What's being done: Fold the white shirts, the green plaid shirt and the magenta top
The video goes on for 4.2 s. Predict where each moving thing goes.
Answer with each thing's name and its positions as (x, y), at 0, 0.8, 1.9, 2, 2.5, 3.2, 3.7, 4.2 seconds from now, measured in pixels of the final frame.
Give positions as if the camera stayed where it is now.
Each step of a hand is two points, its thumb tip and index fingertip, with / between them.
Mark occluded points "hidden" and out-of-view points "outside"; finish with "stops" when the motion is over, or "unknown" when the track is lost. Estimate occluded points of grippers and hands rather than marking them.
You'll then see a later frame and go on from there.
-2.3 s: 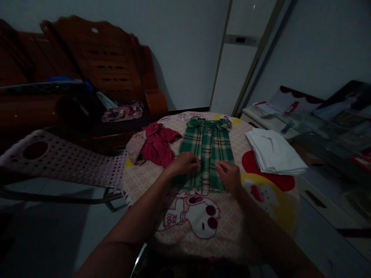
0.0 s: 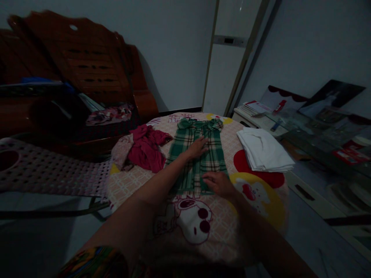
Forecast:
green plaid shirt: (198, 154) (196, 153) (198, 141) (198, 139) (202, 155) (204, 169) stops
left hand: (206, 150)/(208, 142) (187, 192)/(193, 186) (187, 158)/(189, 156) (189, 157)/(189, 156) (184, 177)/(193, 183) (187, 145)/(190, 136) (180, 141)/(182, 141) (179, 134)/(182, 132)
right hand: (205, 180)/(201, 180) (213, 188)/(208, 188) (211, 158)/(208, 161) (211, 157)/(208, 159) (224, 181)/(219, 183) (217, 159)/(213, 159) (223, 144)/(222, 144) (231, 142)/(231, 143)

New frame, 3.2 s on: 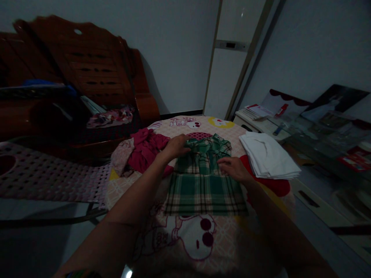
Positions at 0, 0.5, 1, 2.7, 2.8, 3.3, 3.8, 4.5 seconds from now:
left hand: (189, 150)/(192, 141) (182, 146)/(183, 146) (180, 138)/(184, 137) (181, 128)/(182, 127) (183, 124)/(183, 124) (183, 123)/(184, 122) (190, 134)/(191, 128) (184, 140)/(181, 140)
right hand: (220, 165)/(216, 165) (225, 149)/(224, 149) (234, 147)/(234, 148) (224, 132)/(223, 130) (224, 131)/(223, 129) (224, 130)/(224, 126) unknown

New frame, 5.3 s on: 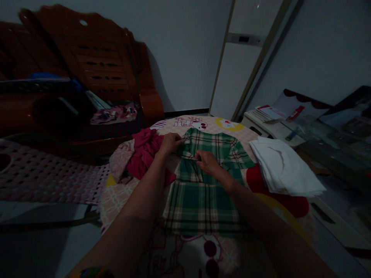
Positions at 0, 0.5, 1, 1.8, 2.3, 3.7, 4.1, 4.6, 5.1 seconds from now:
left hand: (180, 141)/(181, 141) (171, 144)/(173, 142) (171, 148)/(169, 147) (204, 137)/(208, 137) (187, 132)/(189, 128) (210, 140)/(213, 142) (212, 143)/(218, 144) (192, 135)/(186, 134) (190, 133)/(188, 134)
right hand: (198, 163)/(194, 160) (200, 165)/(197, 162) (196, 163)/(197, 163) (210, 161)/(206, 158) (210, 163)/(206, 160) (209, 163)/(206, 162) (210, 163)/(206, 160) (211, 161)/(209, 161) (209, 161)/(211, 161)

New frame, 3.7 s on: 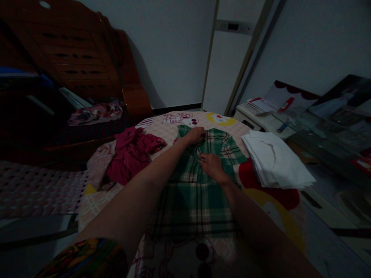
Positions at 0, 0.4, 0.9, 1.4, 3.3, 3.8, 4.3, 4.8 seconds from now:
left hand: (201, 137)/(204, 138) (204, 140)/(210, 140) (182, 132)/(176, 132) (180, 130)/(178, 131) (212, 162)/(215, 161) (206, 160)/(209, 152) (205, 158)/(203, 145) (206, 158)/(209, 152)

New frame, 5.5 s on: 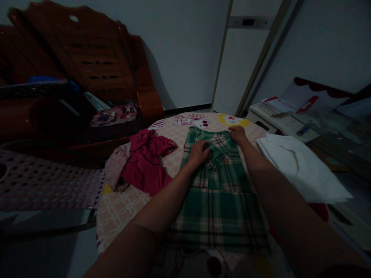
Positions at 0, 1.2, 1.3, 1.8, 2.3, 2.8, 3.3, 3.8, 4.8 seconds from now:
left hand: (208, 150)/(210, 143) (201, 143)/(205, 140) (201, 145)/(204, 144) stops
right hand: (232, 132)/(228, 130) (235, 134)/(232, 133) (234, 134)/(231, 133) (231, 138)/(228, 138) (213, 162)/(214, 165) (215, 163)/(215, 166) (220, 170)/(219, 173) (219, 163)/(219, 163) (218, 166)/(219, 168)

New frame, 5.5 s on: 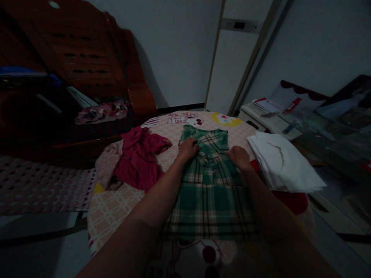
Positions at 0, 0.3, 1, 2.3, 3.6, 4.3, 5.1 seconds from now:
green plaid shirt: (208, 182) (208, 182) (208, 183) (207, 177) (208, 179) (208, 179) (208, 165)
left hand: (195, 145)/(198, 142) (195, 146)/(200, 142) (196, 147)/(199, 141) (193, 191)/(195, 182) (193, 191)/(197, 184) (195, 192)/(198, 185) (197, 145)/(198, 142)
right hand: (226, 151)/(230, 155) (230, 151)/(231, 154) (229, 151)/(229, 148) (219, 193)/(221, 187) (227, 189)/(222, 182) (227, 196)/(223, 190) (224, 148)/(224, 147)

